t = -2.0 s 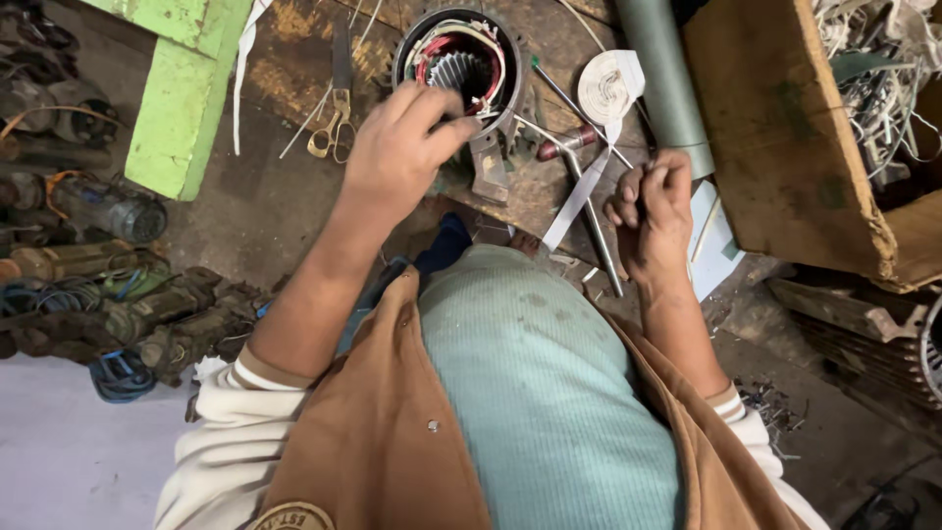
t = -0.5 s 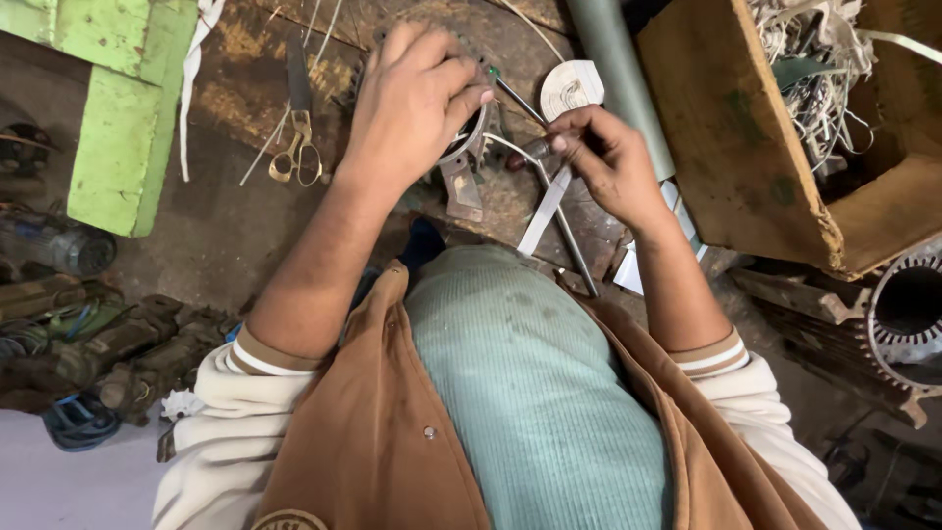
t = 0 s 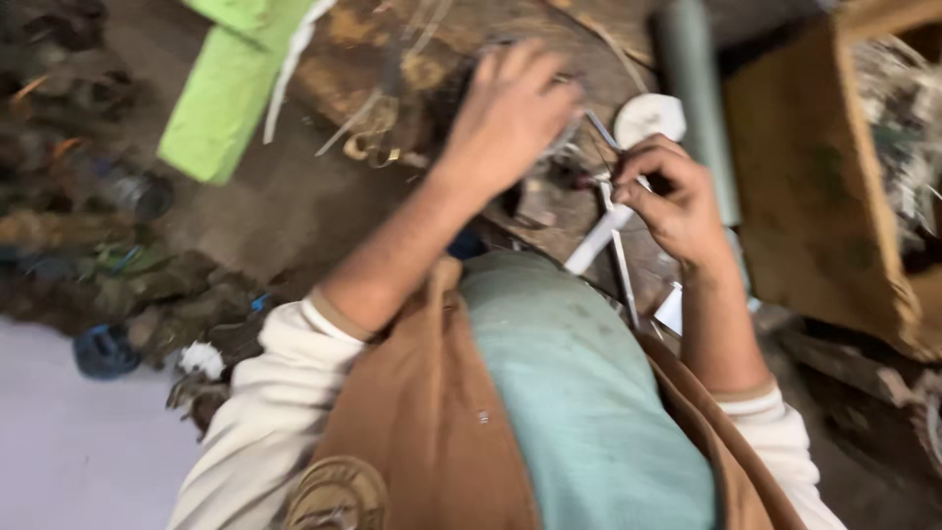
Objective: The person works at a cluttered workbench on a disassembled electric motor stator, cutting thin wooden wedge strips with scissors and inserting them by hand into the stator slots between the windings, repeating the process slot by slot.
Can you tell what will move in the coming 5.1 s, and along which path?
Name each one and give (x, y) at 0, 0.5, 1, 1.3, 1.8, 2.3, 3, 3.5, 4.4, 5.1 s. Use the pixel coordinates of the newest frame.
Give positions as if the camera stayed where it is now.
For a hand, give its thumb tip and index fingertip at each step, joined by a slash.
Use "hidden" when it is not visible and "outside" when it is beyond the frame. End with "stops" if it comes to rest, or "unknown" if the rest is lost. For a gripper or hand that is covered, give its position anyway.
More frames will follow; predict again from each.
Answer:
long thin cream strip: (380, 91) (380, 91) (380, 91) (384, 1) (391, 17) outside (595, 123) (599, 108) (533, 82) hidden
left hand: (574, 116)/(576, 87) (346, 114)/(333, 102) (372, 111)/(361, 96) (385, 116)/(372, 108) (374, 107)/(375, 109) (326, 222)/(343, 214) (532, 55)/(553, 42) (525, 61)/(548, 57) (556, 213)/(596, 202) outside
right hand: (613, 195)/(624, 186) (662, 195)/(676, 185) (574, 206)/(579, 200) (542, 219)/(546, 217) (513, 230)/(517, 219) (369, 259)/(390, 199) (660, 220)/(672, 216) (656, 194)/(662, 182) (594, 251)/(617, 229) (434, 295)/(434, 262)

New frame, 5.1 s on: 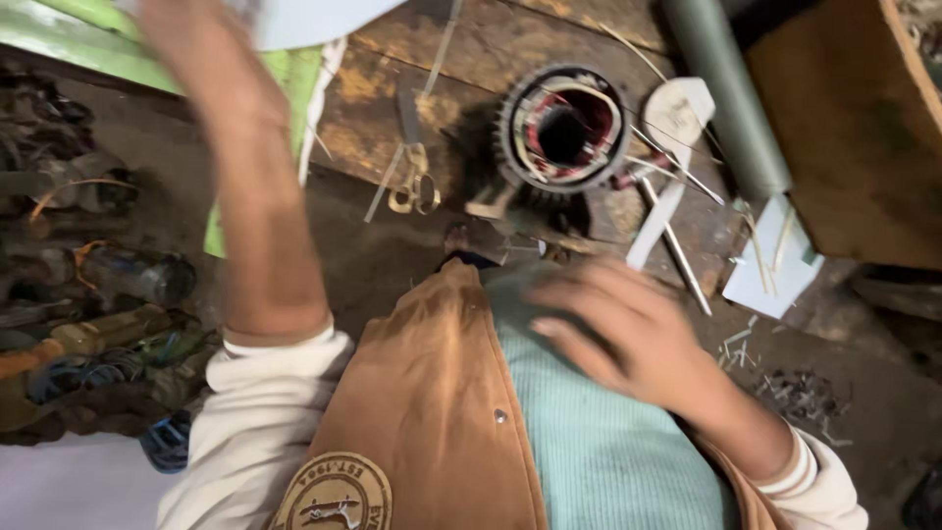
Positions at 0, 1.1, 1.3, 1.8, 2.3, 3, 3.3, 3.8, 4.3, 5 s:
brass-handled scissors: (415, 153) (414, 217) (393, 225) (410, 171) (408, 157) stops
long thin cream strip: hidden (409, 115) (430, 124) (440, 23) stops
short thin cream strip: hidden hidden hidden (341, 185) (521, 224) (941, 315) outside outside (893, 407) outside
left hand: outside (357, 172)/(353, 172) (370, 195)/(363, 192) (345, 207)/(340, 205) (453, 283)/(451, 281) (645, 129)/(682, 117) (767, 228)/(780, 232) (847, 303)/(879, 287) (838, 287)/(864, 279) (811, 288)/(875, 285)
right hand: (551, 332)/(546, 300) (411, 255)/(437, 254) (399, 265)/(428, 265) (413, 207)/(422, 208) (463, 275)/(454, 272) (802, 323)/(771, 315) (852, 329)/(820, 317) (905, 317)/(924, 304) (856, 290)/(887, 290) (904, 317)/(926, 295)

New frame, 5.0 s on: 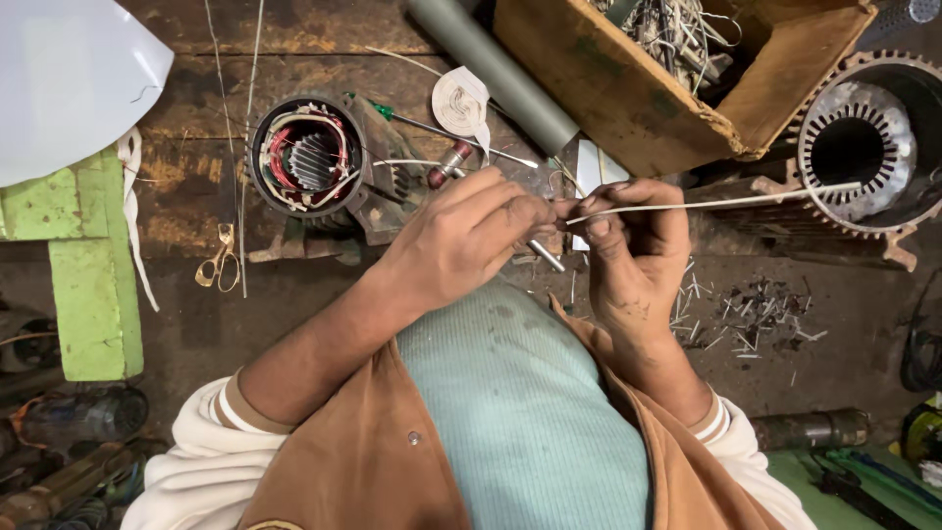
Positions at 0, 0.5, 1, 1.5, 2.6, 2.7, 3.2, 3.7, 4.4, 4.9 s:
long thin cream strip: (249, 103) (249, 103) (249, 103) (249, 103) (249, 103) (249, 103) (224, 109) outside (417, 188) (392, 138)
short thin cream strip: (706, 203) (699, 273) (598, 173) (510, 118) (400, 125) (400, 125) (400, 125) (400, 125) (400, 125) hidden
left hand: (518, 226)/(545, 207) (547, 229)/(544, 188) (458, 170)/(469, 145) (428, 151)/(427, 119) (132, 167)/(129, 171) (192, 194)/(195, 191) (235, 195)/(232, 186) outside (287, 132)/(278, 94) (303, 67)/(301, 57)
right hand: (599, 224)/(619, 198) (565, 230)/(586, 223) (508, 166)/(513, 159) (485, 136)/(486, 124) (671, 173)/(653, 169) (695, 187)/(664, 209) (428, 238)/(436, 242) (333, 296)/(327, 287) (492, 273)/(480, 258) (437, 164)/(427, 147)

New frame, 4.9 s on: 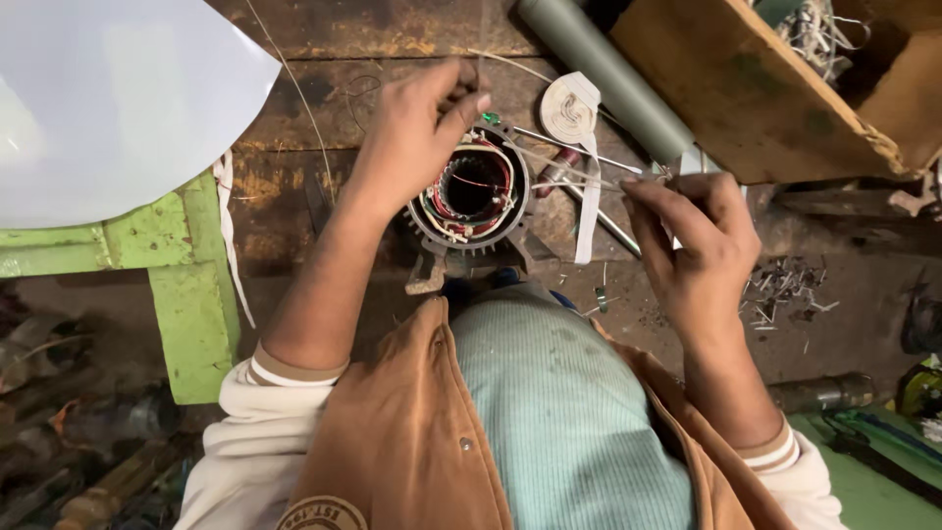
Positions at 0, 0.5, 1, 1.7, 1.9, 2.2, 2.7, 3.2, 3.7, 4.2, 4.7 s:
brass-handled scissors: (322, 218) (322, 218) (322, 218) (322, 218) (322, 218) (322, 218) (352, 254) (370, 288) (342, 272) (312, 208) (312, 208)
long thin cream strip: (567, 166) (549, 139) (580, 154) (677, 128) (463, 145) (288, 159) (383, 134) (391, 141) (412, 93) stops
short thin cream strip: hidden hidden hidden hidden hidden hidden hidden (268, 351) (387, 300) (661, 182) outside
left hand: (485, 96)/(477, 84) (500, 129)/(507, 116) (504, 138)/(521, 127) (519, 199)/(507, 168) (131, 125)/(160, 124) (295, 268)/(300, 262) (313, 292)/(306, 284) (322, 279)/(311, 277) (294, 310)/(287, 302) (482, 326)/(460, 286) (760, 234)/(750, 213)
right hand: (636, 200)/(639, 186) (588, 152)/(589, 129) (653, 156)/(658, 140) (576, 268)/(584, 260) (418, 351)/(403, 332) (355, 336)/(344, 306) (362, 289)/(371, 292) (383, 317)/(408, 318) (352, 287)/(343, 281) (549, 305)/(542, 296) (874, 253)/(884, 237)

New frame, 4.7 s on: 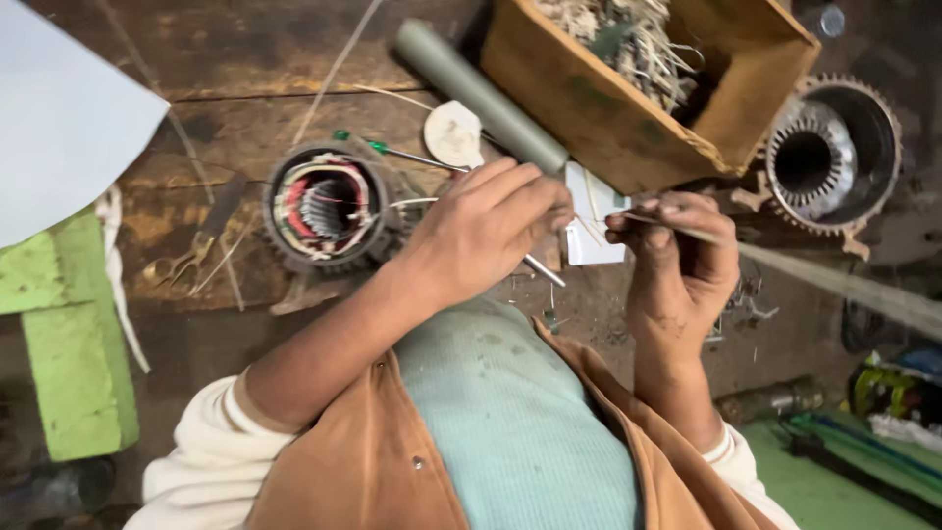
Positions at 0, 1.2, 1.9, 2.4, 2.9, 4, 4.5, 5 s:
short thin cream strip: hidden hidden hidden hidden hidden (397, 217) (391, 212) (404, 185)
short thin cream strip: (780, 262) (690, 214) (559, 143) (514, 123) (452, 109) (412, 205) stops
left hand: (558, 223)/(549, 204) (447, 168)/(460, 137) (376, 155)/(394, 133) (346, 143)/(353, 112) (370, 146)/(367, 116) (425, 246)/(417, 232) (399, 231)/(407, 258) (337, 246)/(344, 268)
right hand: (655, 232)/(666, 217) (582, 194)/(594, 182) (474, 150)/(478, 148) (427, 136)/(432, 128) (414, 118)/(417, 100) (434, 211)/(422, 203) (429, 204)/(422, 193) (429, 166)/(404, 165)

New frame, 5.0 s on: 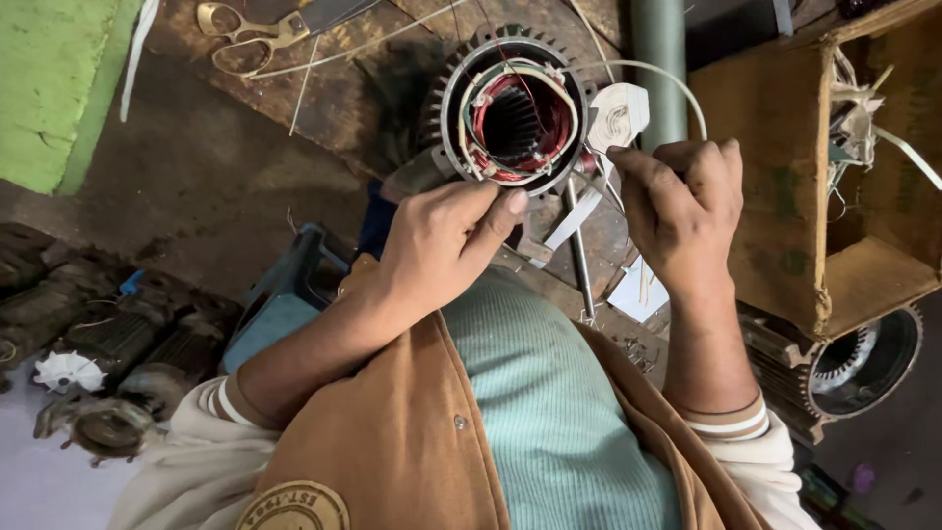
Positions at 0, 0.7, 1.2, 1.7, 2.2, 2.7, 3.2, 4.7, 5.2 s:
short thin cream strip: (606, 177) (579, 172) (561, 169) (552, 195) stops
white cloth ribbon: (135, 56) (135, 56) (135, 56) (135, 56) (135, 56) (135, 56) (135, 56) hidden (92, 87)
left hand: (521, 200)/(493, 216) (671, 126)/(689, 101) (645, 125)/(644, 101) (600, 144)/(634, 64) (577, 118)/(566, 78) (581, 123)/(576, 78) (436, 150)/(413, 138) outside outside
right hand: (626, 169)/(619, 156) (590, 171)/(578, 147) (563, 201)/(563, 178) (630, 232)/(633, 236) (674, 228)/(672, 229) (612, 225)/(612, 224) (625, 272)/(632, 250) (464, 239)/(487, 222) (442, 237)/(469, 219)

